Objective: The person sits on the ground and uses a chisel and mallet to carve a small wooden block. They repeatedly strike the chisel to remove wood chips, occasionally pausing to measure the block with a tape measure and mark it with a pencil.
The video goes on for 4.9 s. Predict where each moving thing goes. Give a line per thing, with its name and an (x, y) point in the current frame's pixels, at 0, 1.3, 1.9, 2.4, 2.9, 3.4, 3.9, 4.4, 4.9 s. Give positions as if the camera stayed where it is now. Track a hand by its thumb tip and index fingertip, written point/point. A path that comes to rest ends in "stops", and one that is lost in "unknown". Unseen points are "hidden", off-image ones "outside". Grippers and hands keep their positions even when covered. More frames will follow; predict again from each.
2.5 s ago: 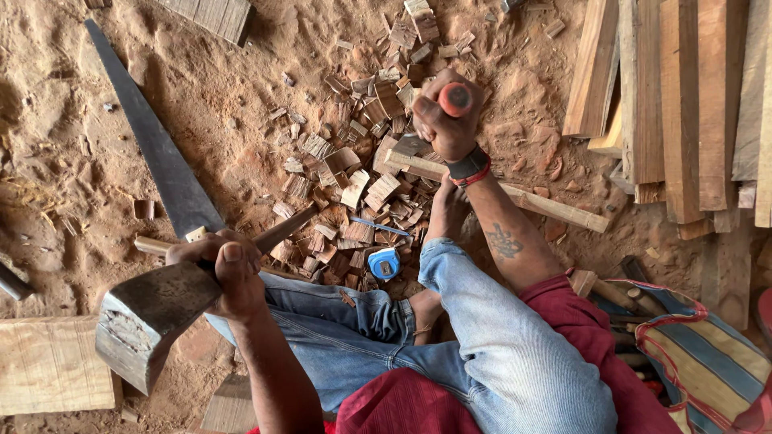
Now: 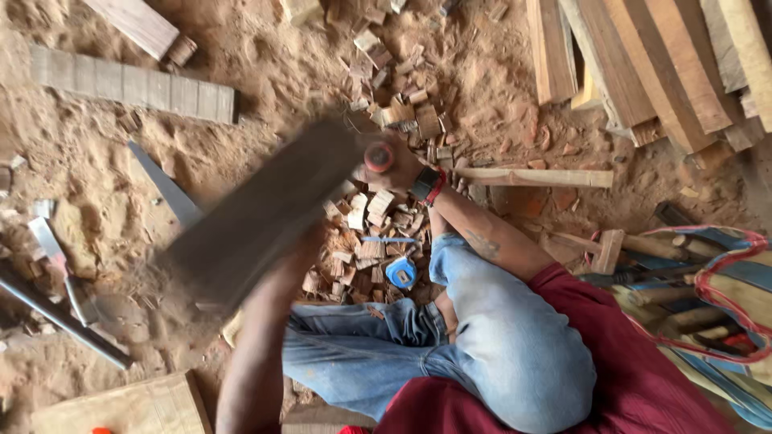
steel adze with dark handle: (265, 217) (331, 172) (327, 176) (230, 288) (206, 330) (212, 320) (217, 316) (223, 319) (206, 332)
chisel with orange handle: (379, 158) hidden hidden (454, 105) (483, 150) (494, 137) (493, 136) (483, 135) (427, 107)
left hand: (293, 222)/(288, 209) (343, 200)/(327, 192) (345, 207)/(334, 207) (298, 231)/(291, 240) (260, 255)/(244, 268) (265, 247)/(247, 260) (269, 241)/(252, 254) (273, 242)/(256, 257) (256, 255)/(240, 269)
right hand: (357, 173)/(361, 152) (363, 179)/(355, 158) (372, 185)/(371, 157) (439, 87)/(443, 86) (430, 180)/(443, 168) (439, 163)/(450, 150) (436, 180)/(447, 161) (437, 186)/(446, 167) (402, 125)/(412, 119)

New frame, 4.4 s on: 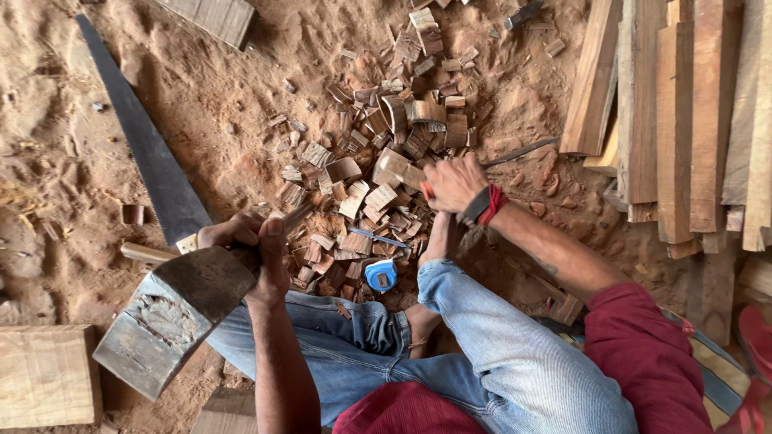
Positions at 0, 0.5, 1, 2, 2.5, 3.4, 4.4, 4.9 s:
steel adze with dark handle: (187, 299) (163, 313) (144, 319) (148, 327) (353, 137) (321, 160) (236, 205) (243, 172)
chisel with orange handle: (492, 163) (483, 128) (462, 126) (421, 143) hidden hidden (385, 152) (402, 123)
left hand: (271, 220)/(245, 232) (248, 231)/(222, 242) (232, 237)/(206, 250) (256, 237)/(251, 232) (361, 197)/(349, 186) (320, 196)/(310, 202) (343, 192)/(323, 175) (333, 203)/(322, 190)
right hand: (430, 196)/(445, 180) (452, 137)/(459, 133) (446, 109)/(451, 122) (393, 140)/(405, 146) (375, 154)/(384, 154) (369, 167)/(379, 154) (365, 170)/(371, 152) (381, 117)/(393, 123)

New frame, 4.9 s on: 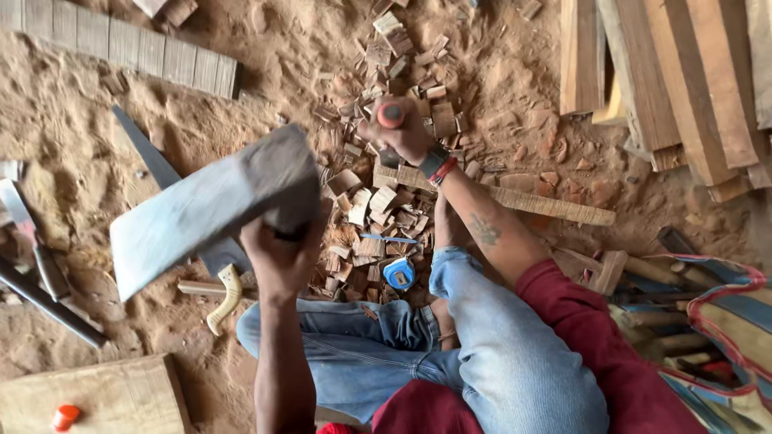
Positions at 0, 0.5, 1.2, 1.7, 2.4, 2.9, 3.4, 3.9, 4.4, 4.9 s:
steel adze with dark handle: (235, 203) (194, 278) (178, 296) (197, 303) (283, 325) (333, 214) (331, 210) (376, 190) (369, 180) (386, 160)
chisel with orange handle: (390, 124) (470, 82) (464, 66) stops
wooden plank with notched end: (501, 197) (501, 197) (497, 171) (503, 186) (506, 187) stops
left hand: (320, 214)/(308, 204) (277, 224)/(255, 229) (252, 233)/(233, 242) (277, 237)/(259, 245) (327, 249)/(328, 257) (342, 220)/(342, 222) (344, 232)/(348, 226) (370, 232)/(375, 235) (370, 224)/(378, 231) (381, 205)/(387, 206)
right hand: (365, 124)/(379, 126) (501, 54)/(496, 64) (437, 175)/(448, 136) (439, 190)/(447, 157) (444, 182)/(451, 156) (445, 183)/(456, 156) (435, 183)/(444, 160) (432, 183)/(446, 164) (436, 180)/(448, 160) (432, 182)/(443, 154)

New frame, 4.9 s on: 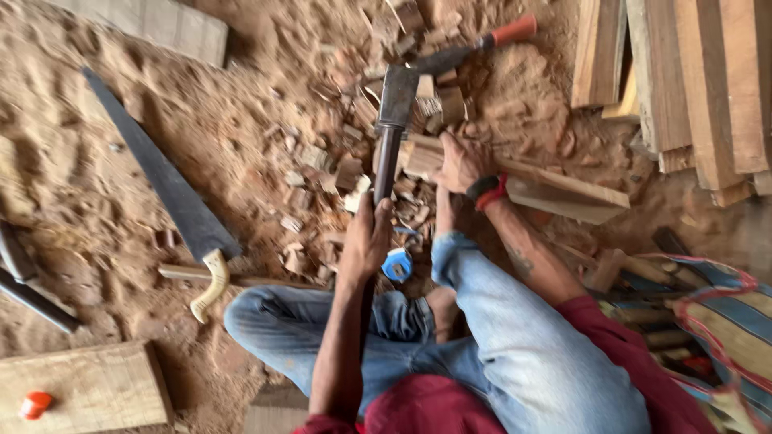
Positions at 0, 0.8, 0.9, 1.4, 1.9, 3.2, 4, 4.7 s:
steel adze with dark handle: (390, 145) (378, 107) (388, 117) (378, 117) (336, 89) (365, 116) (385, 175) (382, 171)
left hand: (383, 192)/(387, 193) (366, 206)/(375, 200) (373, 205)/(383, 200) (365, 219)/(369, 211) (337, 203)/(345, 182) (358, 212)/(368, 210) (379, 208)/(382, 214) (377, 211)/(376, 212)

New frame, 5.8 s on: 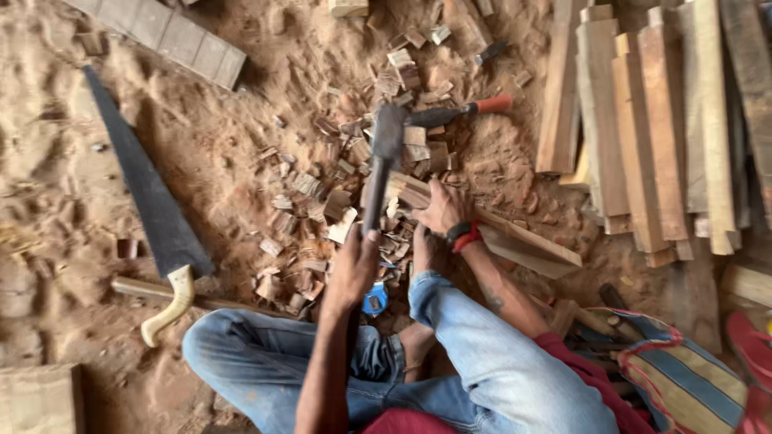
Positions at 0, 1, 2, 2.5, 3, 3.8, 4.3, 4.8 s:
steel adze with dark handle: (380, 175) (390, 188) (388, 141) (401, 131) (376, 132) (393, 154) (319, 229) (299, 286)
wooden plank with notched end: (489, 230) (489, 230) (486, 230) (485, 232) (482, 229) (487, 233) (481, 223) (470, 220)
left hand: (376, 229)/(379, 231) (381, 230)/(385, 235) (363, 231)/(369, 229) (369, 228)/(371, 218) (355, 225)/(361, 220) (368, 234)/(374, 234) (310, 281)/(302, 282) (294, 321)/(279, 313)
right hand: (416, 213)/(434, 190) (412, 213)/(433, 188) (410, 215)/(434, 182) (412, 214)/(433, 186) (412, 213)/(431, 189) (413, 214)/(433, 196) (409, 212)/(422, 168) (399, 187)/(405, 184)

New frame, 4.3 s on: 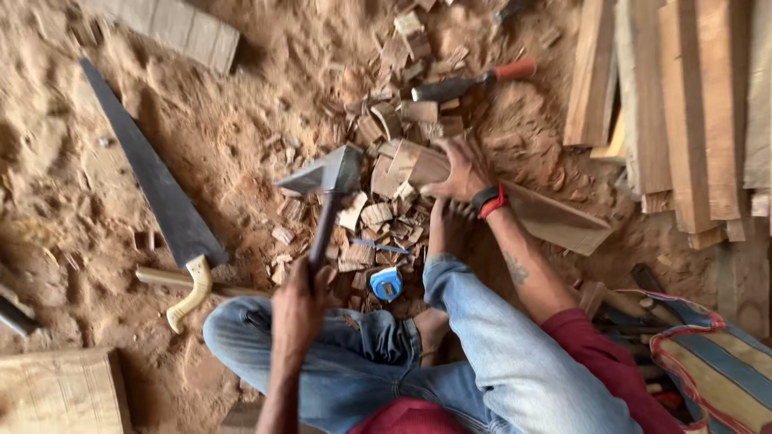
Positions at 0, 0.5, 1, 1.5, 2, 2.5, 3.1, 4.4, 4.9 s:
steel adze with dark handle: (329, 215) (314, 271) (314, 269) (313, 270) (317, 264) (319, 257) (318, 257) (320, 242) (317, 240)
wooden plank with notched end: (502, 200) (490, 198) (490, 198) (493, 196) (498, 211) (496, 216) (483, 200) (503, 188) (503, 192)
left hand: (323, 268)/(316, 268) (311, 306)/(296, 298) (312, 302)/(296, 302) (313, 299)/(299, 299) (315, 296)/(301, 292) (317, 291)/(301, 290) (317, 291)/(302, 288) (318, 276)/(302, 264) (316, 273)/(301, 263)
right hand: (425, 191)/(437, 143) (413, 165)/(419, 161) (422, 153)/(435, 134) (421, 190)/(434, 153) (430, 193)/(437, 162) (427, 183)/(429, 164) (440, 203)/(452, 159) (455, 167)/(448, 156) (408, 177)/(412, 152)

